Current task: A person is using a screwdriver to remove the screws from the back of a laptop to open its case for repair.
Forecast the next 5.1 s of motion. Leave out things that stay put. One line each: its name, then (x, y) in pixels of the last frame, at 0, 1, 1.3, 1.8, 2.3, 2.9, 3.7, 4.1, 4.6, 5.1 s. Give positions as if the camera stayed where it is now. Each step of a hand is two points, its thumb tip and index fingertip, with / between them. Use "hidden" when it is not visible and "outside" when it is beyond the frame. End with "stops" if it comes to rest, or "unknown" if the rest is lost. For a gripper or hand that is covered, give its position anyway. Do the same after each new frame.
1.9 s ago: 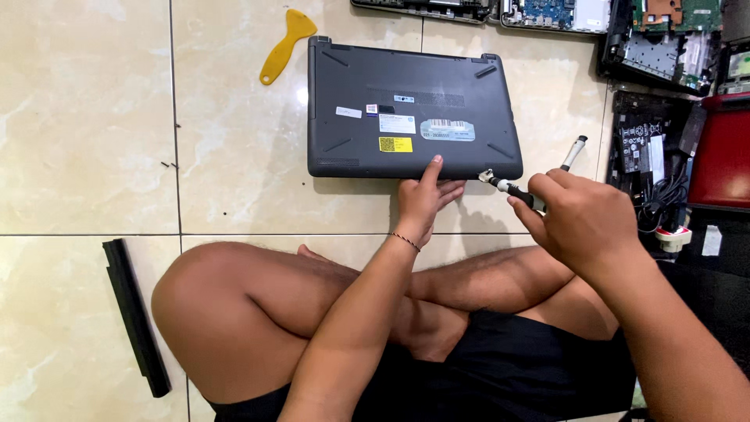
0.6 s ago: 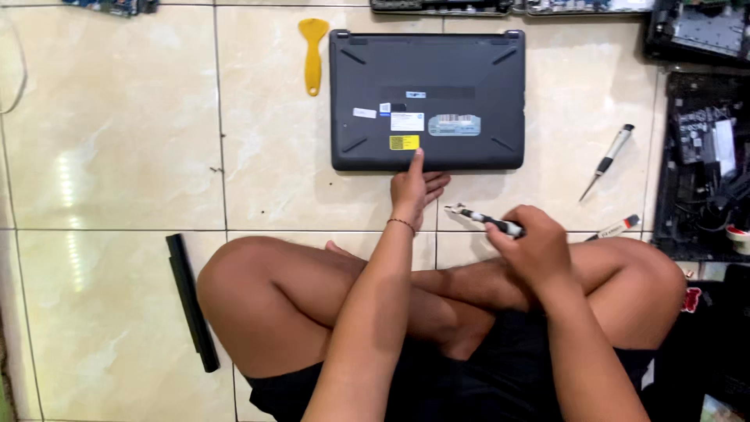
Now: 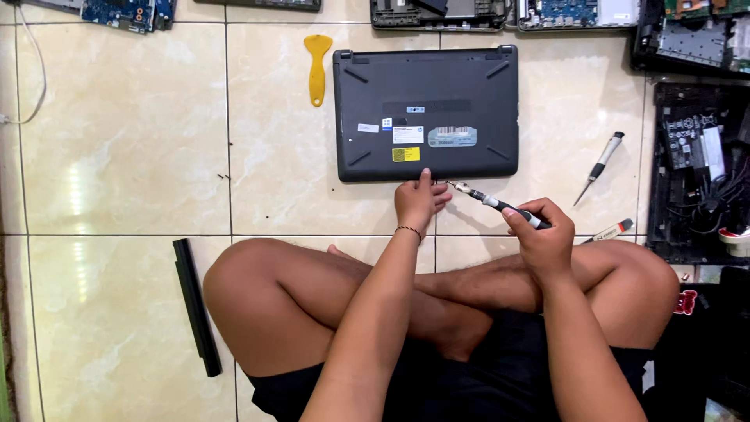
black and silver screwdriver with magnet on its tip: (502, 206) (479, 173) (479, 174) (483, 175) (475, 183) (476, 185) (486, 185) (487, 188) (506, 140) (534, 125)
left hand: (425, 169)/(434, 183) (374, 190)/(369, 195) (323, 190)/(322, 196) (348, 173)/(349, 172) (409, 173)/(410, 164) (409, 173)/(409, 168) (412, 172)/(415, 170) (417, 182)/(419, 177) (364, 168)/(331, 150) (387, 146)/(370, 150)
right hand: (507, 209)/(518, 210) (490, 177)/(497, 178) (489, 178)/(494, 177) (496, 179)/(498, 178) (485, 187)/(494, 181) (490, 188)/(498, 183) (502, 186)/(515, 184) (500, 189)/(517, 185) (516, 138)/(524, 142) (552, 127)/(560, 135)

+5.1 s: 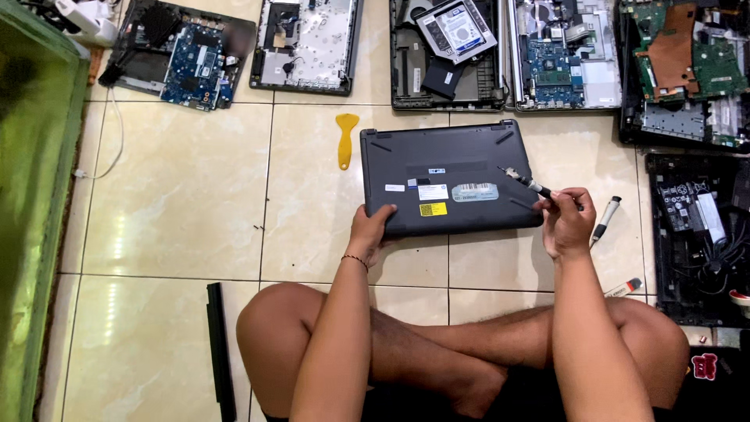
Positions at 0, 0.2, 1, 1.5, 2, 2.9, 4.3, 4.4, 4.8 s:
dark gray laptop with stickers: (449, 179) (455, 180) (465, 178) (467, 177) (468, 177) (464, 172) stops
black and silver screwdriver with magnet on its tip: (536, 188) (552, 184) (483, 241) (479, 241) (451, 238) (455, 227) (440, 225) stops
left hand: (404, 203)/(388, 206) (407, 207)/(386, 208) (428, 219)/(389, 204) (427, 219)/(390, 206) (426, 215)/(393, 208) (414, 210)/(397, 212) (409, 208)/(390, 215) stops
right hand: (552, 190)/(560, 197) (563, 186)/(572, 191) (489, 244)/(497, 241) (479, 243)/(486, 244) (462, 249)/(467, 250) (458, 235)/(476, 222) (443, 234)/(456, 216) (443, 225)/(465, 219) (442, 227)/(461, 215)

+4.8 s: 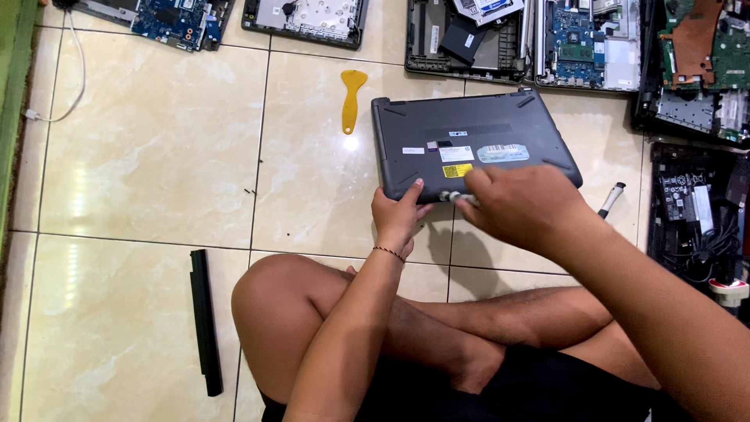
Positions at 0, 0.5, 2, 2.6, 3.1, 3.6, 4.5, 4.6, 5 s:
black and silver screwdriver with magnet on its tip: (465, 199) (464, 197) (485, 212) (472, 228) (485, 219) (481, 207) (465, 210) (466, 204) (458, 206)
left hand: (420, 179)/(399, 185) (420, 177)/(394, 184) (434, 179)/(414, 183) (427, 186)/(413, 192) (431, 191)/(435, 201) (435, 191)/(442, 204) stops
right hand: (462, 203)/(484, 191) (461, 205)/(490, 192) (488, 220)/(495, 212) (479, 236)/(482, 230) (490, 226)/(493, 216) (481, 211)/(494, 198) (462, 212)/(493, 206) (460, 215)/(477, 187) (465, 206)/(498, 205)

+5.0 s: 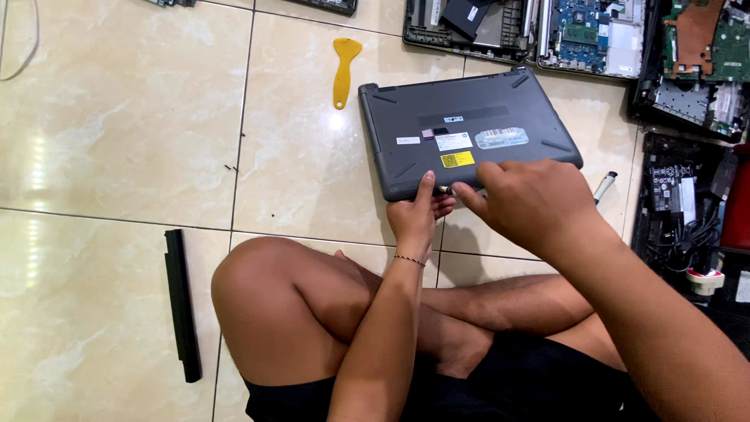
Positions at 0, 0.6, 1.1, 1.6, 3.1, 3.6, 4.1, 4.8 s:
right hand: (464, 190)/(498, 190) (469, 187)/(505, 186) (465, 196)/(498, 187) (465, 197)/(483, 161) (461, 191)/(492, 187) (468, 200)/(491, 194) (480, 199)/(472, 199) (463, 191)/(468, 187)

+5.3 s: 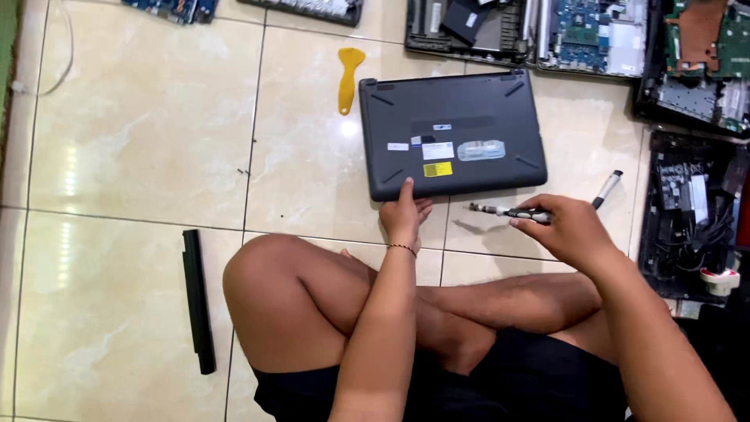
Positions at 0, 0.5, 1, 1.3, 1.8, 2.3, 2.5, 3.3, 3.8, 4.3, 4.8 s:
black and silver screwdriver with magnet on its tip: (513, 212) (490, 222) (448, 215) (413, 219) (279, 174) (255, 171) (367, 161) (471, 199) (496, 193) (497, 191) (503, 163)
left hand: (409, 181)/(415, 195) (397, 182)/(394, 197) (383, 161)/(387, 173) (393, 146)/(392, 149) (393, 128)/(397, 128) (356, 101)/(354, 103) (328, 125)/(329, 150) (440, 188)/(445, 189) (423, 165)/(428, 161) (428, 169)/(434, 168) (427, 162)/(426, 141)
right hand: (517, 225)/(520, 207) (502, 232)/(502, 221) (465, 228)/(465, 219) (417, 225)/(417, 216) (280, 193)/(290, 174) (263, 180)/(271, 177) (357, 160)/(359, 171) (460, 212)/(476, 183) (513, 195)/(518, 192) (515, 192)/(521, 192) (512, 160)/(522, 159)

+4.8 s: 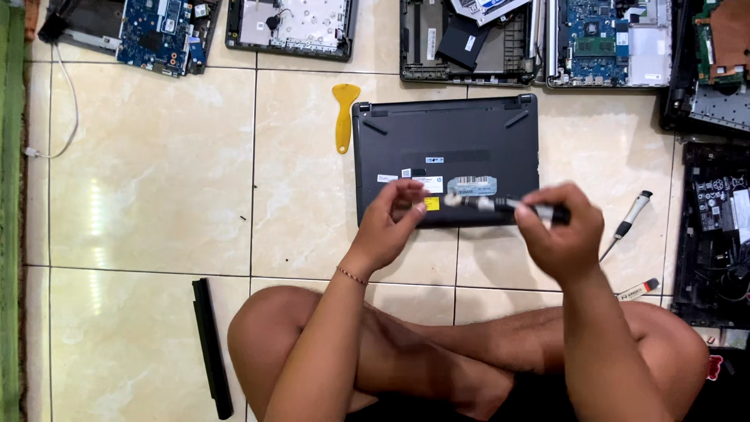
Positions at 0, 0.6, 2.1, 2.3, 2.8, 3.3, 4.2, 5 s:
black and silver screwdriver with magnet on its tip: (507, 206) (466, 149) (443, 154) stops
left hand: (425, 208)/(423, 185) (421, 235)/(415, 205) (400, 207)/(381, 181) (401, 209)/(378, 181) (400, 209)/(375, 181) stops
right hand: (518, 203)/(529, 202) (473, 146)/(480, 146) (447, 141)/(470, 146) (451, 134)/(472, 140) (447, 138)/(470, 140) (441, 137)/(465, 136) (444, 137)/(465, 136) (441, 149)/(459, 138)

